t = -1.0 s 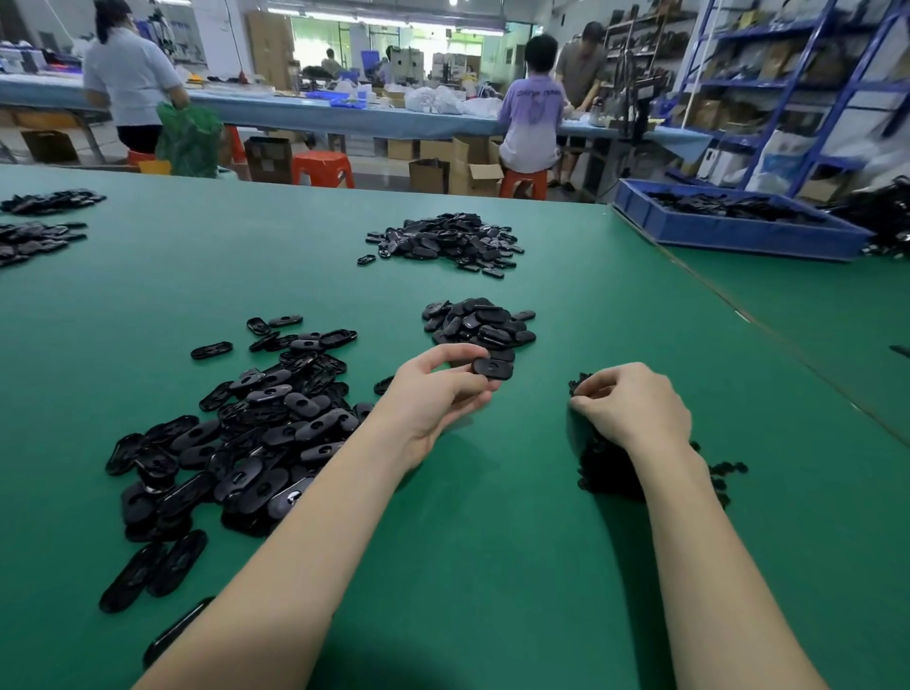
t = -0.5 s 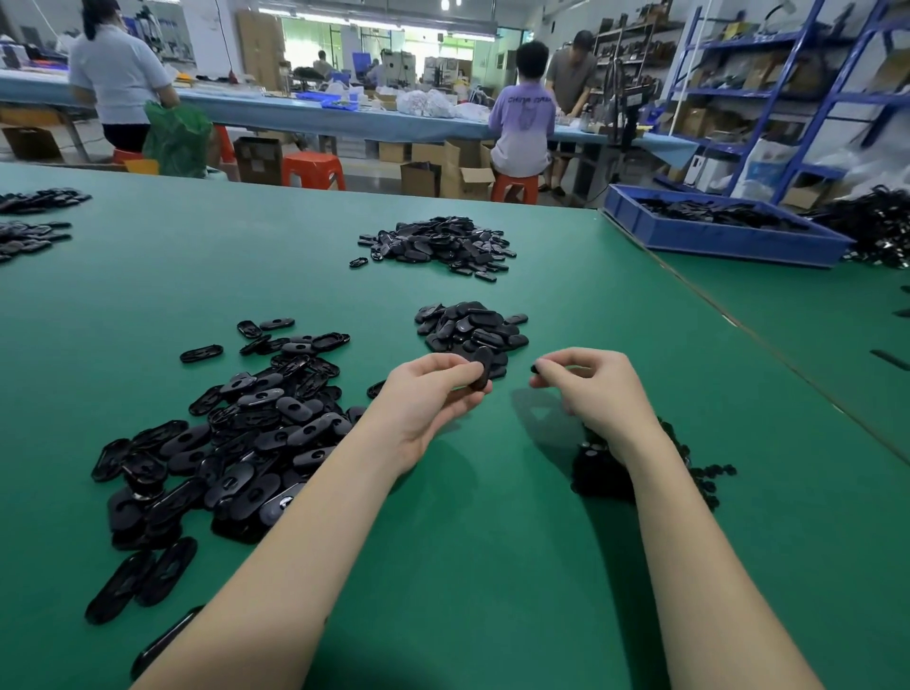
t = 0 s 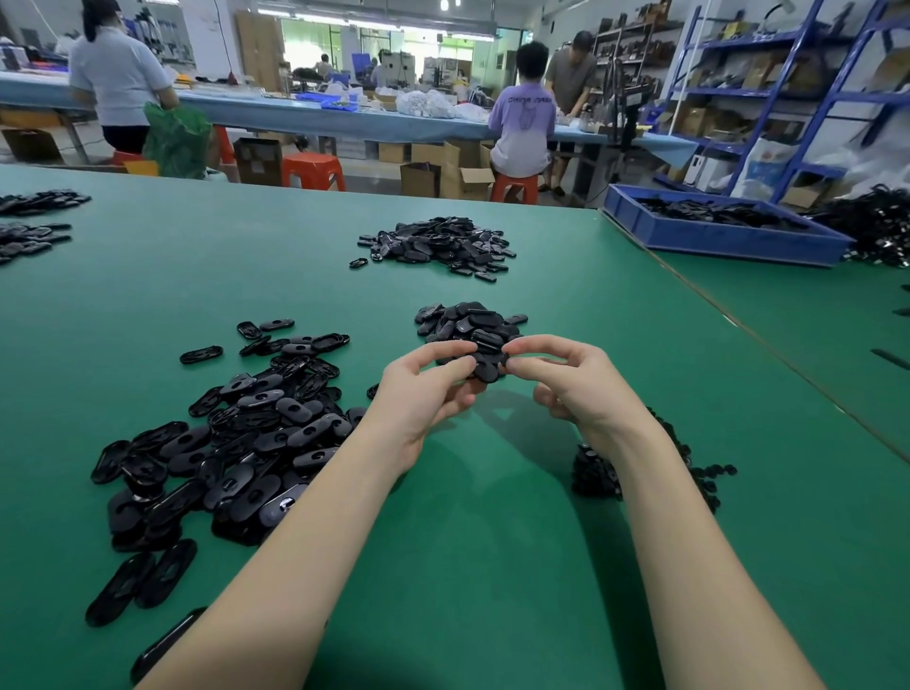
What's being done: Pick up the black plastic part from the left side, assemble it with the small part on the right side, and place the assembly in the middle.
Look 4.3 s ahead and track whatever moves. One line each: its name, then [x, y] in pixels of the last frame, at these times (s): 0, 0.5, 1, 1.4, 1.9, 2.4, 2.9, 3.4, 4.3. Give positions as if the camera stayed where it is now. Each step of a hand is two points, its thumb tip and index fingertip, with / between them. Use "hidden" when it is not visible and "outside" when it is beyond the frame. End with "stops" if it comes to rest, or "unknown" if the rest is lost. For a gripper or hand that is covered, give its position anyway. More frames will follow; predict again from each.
black oval plastic part: [486, 366] [488, 364] [494, 367] [492, 364] [485, 366] [475, 386] stops
left hand: [475, 365]/[476, 348] [476, 363]/[483, 343] [488, 370]/[487, 350] [485, 369]/[484, 349] [482, 372]/[471, 353] [475, 393]/[465, 376] [477, 399]/[470, 387] [478, 403]/[473, 391] [465, 384]/[468, 378]
right hand: [506, 365]/[505, 355] [502, 367]/[495, 360] [498, 365]/[519, 357] [493, 358]/[514, 358] [486, 359]/[492, 366] [483, 386]/[487, 389] [481, 396]/[484, 394] [484, 396]/[490, 395] [493, 382]/[494, 378]

